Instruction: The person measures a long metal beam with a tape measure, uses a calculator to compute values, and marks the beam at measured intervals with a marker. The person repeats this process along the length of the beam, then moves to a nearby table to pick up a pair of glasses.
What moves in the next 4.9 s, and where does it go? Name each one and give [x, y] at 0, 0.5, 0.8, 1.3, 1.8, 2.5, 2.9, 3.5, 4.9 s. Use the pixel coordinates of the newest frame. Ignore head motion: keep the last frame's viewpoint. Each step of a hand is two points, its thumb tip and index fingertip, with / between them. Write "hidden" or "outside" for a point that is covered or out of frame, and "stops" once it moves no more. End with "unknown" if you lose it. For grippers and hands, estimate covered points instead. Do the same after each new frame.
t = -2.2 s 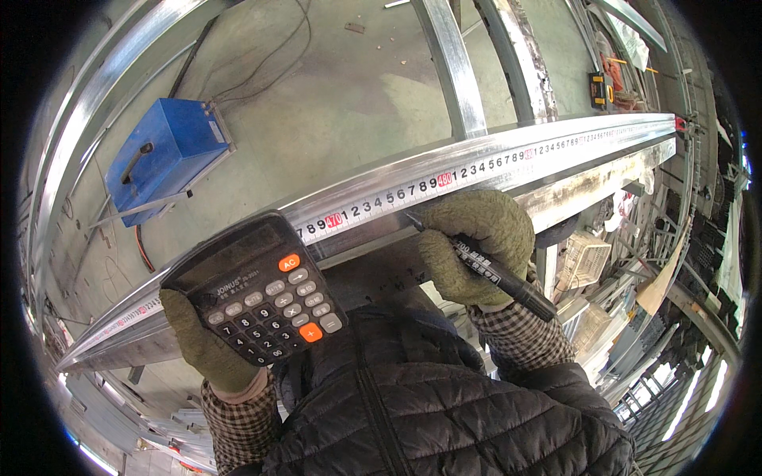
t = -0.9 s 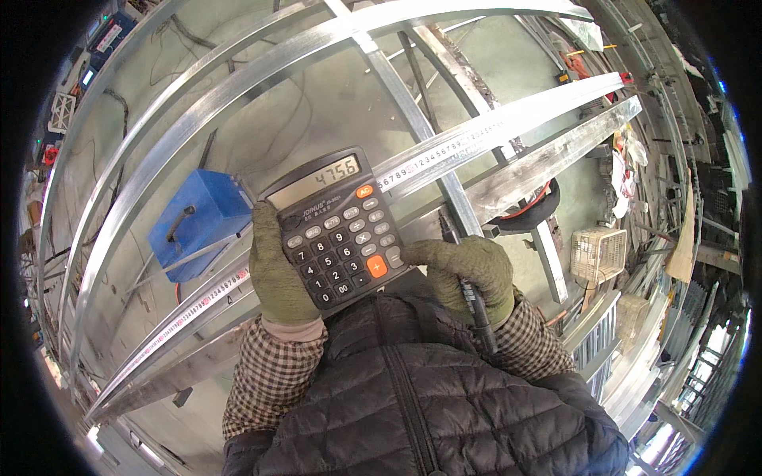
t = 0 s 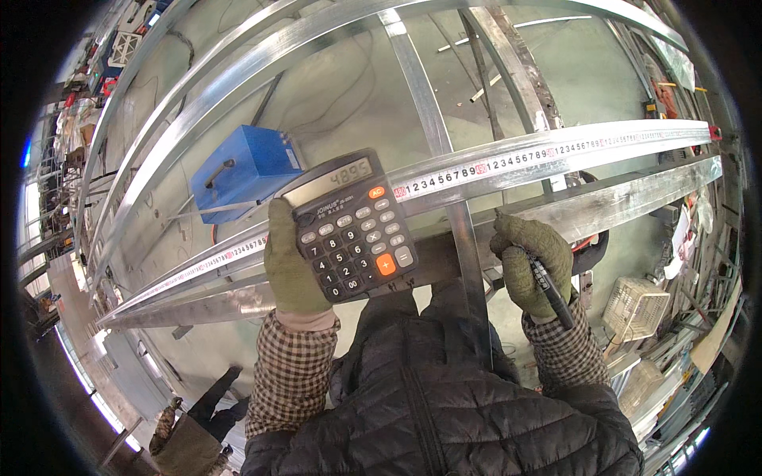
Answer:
black calculator with orange keys: [345, 227] [344, 229] [343, 225] [342, 234] [340, 236] [342, 235] [340, 227] [444, 249] [449, 198]
black marker pen: [542, 277] [538, 245] [539, 226] [542, 226] [540, 231] [552, 225] [560, 217] [527, 366] [616, 219]
left hand: [271, 204]/[323, 184] [275, 205]/[319, 183] [264, 204]/[338, 177] [270, 213]/[309, 192] [264, 221]/[302, 195] [266, 221]/[306, 195] [271, 207]/[317, 182] [374, 206]/[423, 191] [376, 177]/[411, 159]
right hand: [501, 248]/[498, 227] [499, 219]/[504, 205] [503, 202]/[508, 189] [499, 202]/[504, 184] [500, 202]/[497, 188] [504, 204]/[509, 191] [521, 197]/[523, 177] [501, 334]/[505, 337] [589, 198]/[586, 183]

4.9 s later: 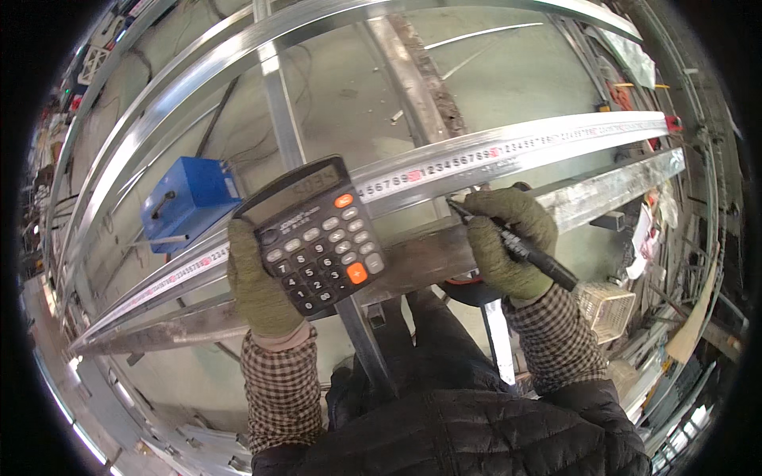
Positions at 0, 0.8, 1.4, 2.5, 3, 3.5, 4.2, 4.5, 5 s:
black calculator with orange keys: [311, 237] [305, 245] [306, 247] [374, 226] [404, 220] [389, 217] [386, 223] [378, 230] [376, 232]
black marker pen: [514, 243] [514, 222] [515, 218] [551, 287] [550, 306] [562, 240] [585, 195] [589, 194] [591, 190]
left hand: [233, 224]/[272, 201] [220, 245]/[255, 212] [221, 249]/[257, 219] [281, 201]/[342, 179] [319, 180]/[377, 165] [311, 180]/[374, 165] [302, 191]/[367, 172] [292, 201]/[344, 178] [289, 205]/[342, 181]
right hand: [474, 222]/[469, 204] [463, 200]/[467, 182] [464, 198]/[471, 181] [501, 263]/[495, 239] [498, 284]/[498, 265] [531, 221]/[526, 195] [545, 170]/[554, 161] stops

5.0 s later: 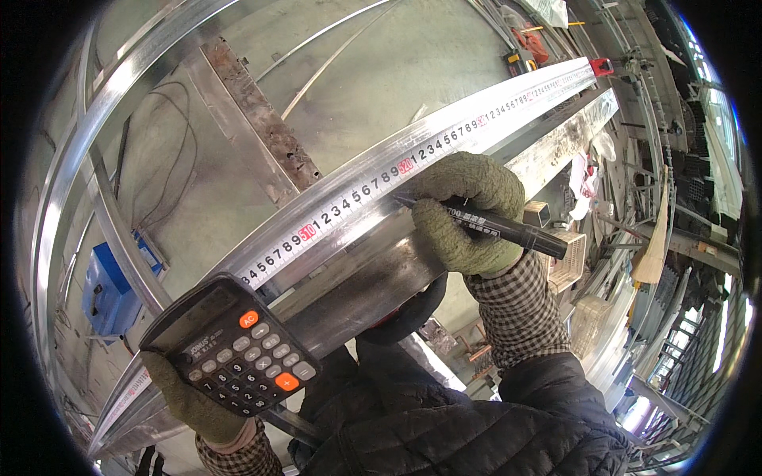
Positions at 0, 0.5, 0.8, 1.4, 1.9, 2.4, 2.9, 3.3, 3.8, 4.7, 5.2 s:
black calculator with orange keys: [231, 345] [231, 345] [229, 339] [255, 343] [495, 375] [527, 363] [487, 345] [484, 302] [501, 265] [408, 198] [428, 187]
black marker pen: [482, 224] [482, 222] [505, 205] [583, 350] [537, 429] [576, 381] [601, 322] [623, 253] [615, 171] [574, 152] [552, 144]
left hand: [148, 355]/[178, 309] [147, 353]/[179, 302] [144, 344]/[183, 290] [170, 343]/[236, 285] [484, 371]/[499, 343] [528, 362]/[527, 332] [467, 372]/[479, 320] [450, 353]/[451, 280] [479, 306]/[459, 260] [319, 251]/[331, 174] [328, 223]/[373, 145]
right hand: [411, 208]/[422, 192] [406, 207]/[419, 192] [433, 205]/[441, 195] [569, 335]/[571, 321] [529, 412]/[537, 416] [568, 370]/[572, 371] [590, 309]/[597, 309] [610, 243]/[610, 236] [603, 170]/[597, 163] [539, 153]/[533, 129] [498, 140]/[496, 122]

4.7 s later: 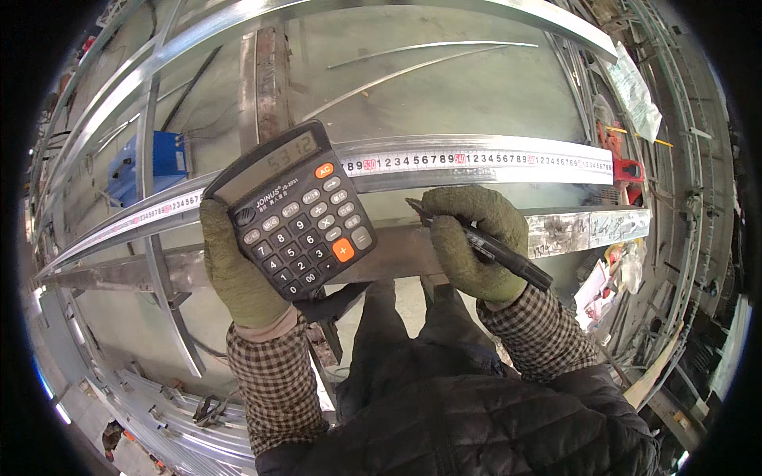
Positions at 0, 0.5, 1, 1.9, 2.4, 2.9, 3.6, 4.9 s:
black calculator with orange keys: [293, 212] [298, 209] [302, 212] [314, 218] [332, 221] [320, 216] [327, 208] [318, 218]
black marker pen: [481, 243] [459, 224] [465, 227] [507, 242] [475, 288] [497, 285] [501, 244] [528, 231]
left hand: [206, 212]/[251, 173] [213, 200]/[275, 165] [219, 200]/[273, 171] [230, 193]/[284, 166] [239, 197]/[295, 169] [233, 196]/[273, 174] [245, 184]/[313, 155] [230, 201]/[273, 175]
right hand: [435, 227]/[435, 200] [404, 199]/[407, 182] [418, 201]/[417, 184] [462, 216]/[456, 191] [432, 290]/[408, 252] [446, 271]/[436, 242] [462, 226]/[460, 203] [490, 209]/[489, 187]

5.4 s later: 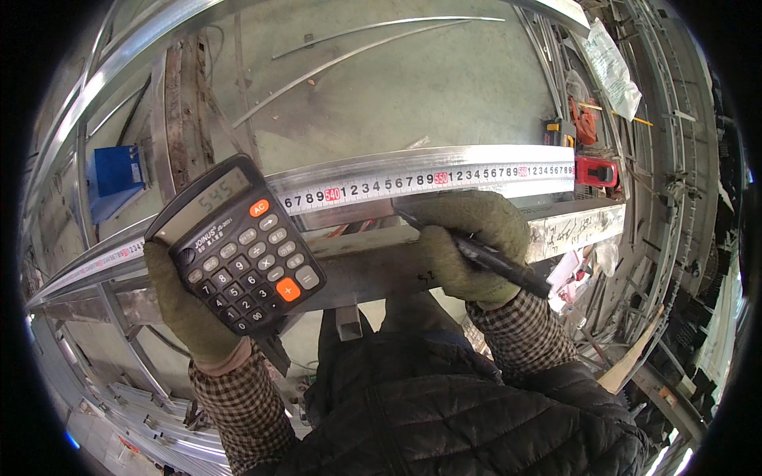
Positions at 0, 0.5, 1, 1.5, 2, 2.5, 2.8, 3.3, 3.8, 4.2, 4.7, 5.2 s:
black calculator with orange keys: [237, 248] [280, 262] [338, 232] [344, 229] [365, 211] [388, 199] [374, 199] [370, 201] [371, 206] [373, 211] [363, 217] [362, 236]
black marker pen: [474, 252] [510, 270] [458, 294] [499, 284] [532, 259] [547, 242] [550, 242] [551, 240] [556, 257] [534, 267] [528, 267] [515, 250]
left hand: [148, 248]/[188, 207] [164, 225]/[222, 181] [223, 179]/[265, 160] [220, 184]/[265, 162] [203, 191]/[256, 165] [196, 198]/[258, 163] [194, 200]/[248, 169] [190, 204]/[242, 171] [191, 202]/[241, 171] [187, 201]/[237, 167] [180, 206]/[232, 167] [184, 187]/[233, 151]
right hand: [420, 231]/[420, 209] [480, 245]/[464, 224] [409, 287]/[398, 249] [459, 267]/[449, 245] [502, 239]/[499, 215] [517, 218]/[515, 202] [513, 217]/[521, 199] [518, 209]/[519, 192] [518, 236]/[515, 223] [504, 259]/[496, 255] [495, 261]/[493, 249] [484, 244]/[480, 236]

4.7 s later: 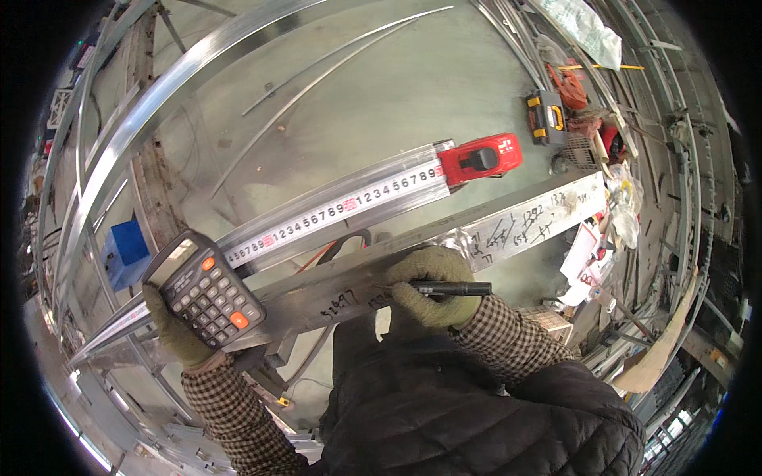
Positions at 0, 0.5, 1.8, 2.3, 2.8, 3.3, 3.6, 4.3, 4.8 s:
black calculator with orange keys: [205, 290] [207, 277] [339, 326] [358, 294] [343, 251] [328, 258] [324, 277] [332, 278] [332, 278]
black marker pen: [441, 289] [430, 271] [517, 153] [516, 125] [507, 103] [543, 134] [503, 145] [346, 333] [323, 390]
red tape measure: [480, 158] [480, 158] [478, 157] [476, 148] [478, 139] [495, 181] [454, 209] [327, 357] [315, 383]
left hand: [146, 288]/[175, 253] [147, 275]/[174, 242] [282, 340]/[304, 307] [303, 317]/[312, 296] [293, 285]/[295, 266] [286, 288]/[269, 274] [277, 306]/[258, 295] [194, 349]/[192, 322] [208, 365]/[205, 342]
right hand: [394, 289]/[391, 277] [387, 272]/[381, 265] [477, 177]/[483, 121] [477, 161]/[474, 115] [480, 140]/[469, 94] [494, 169]/[481, 107] [457, 193]/[437, 130] [330, 367]/[285, 335] [312, 405]/[273, 386]

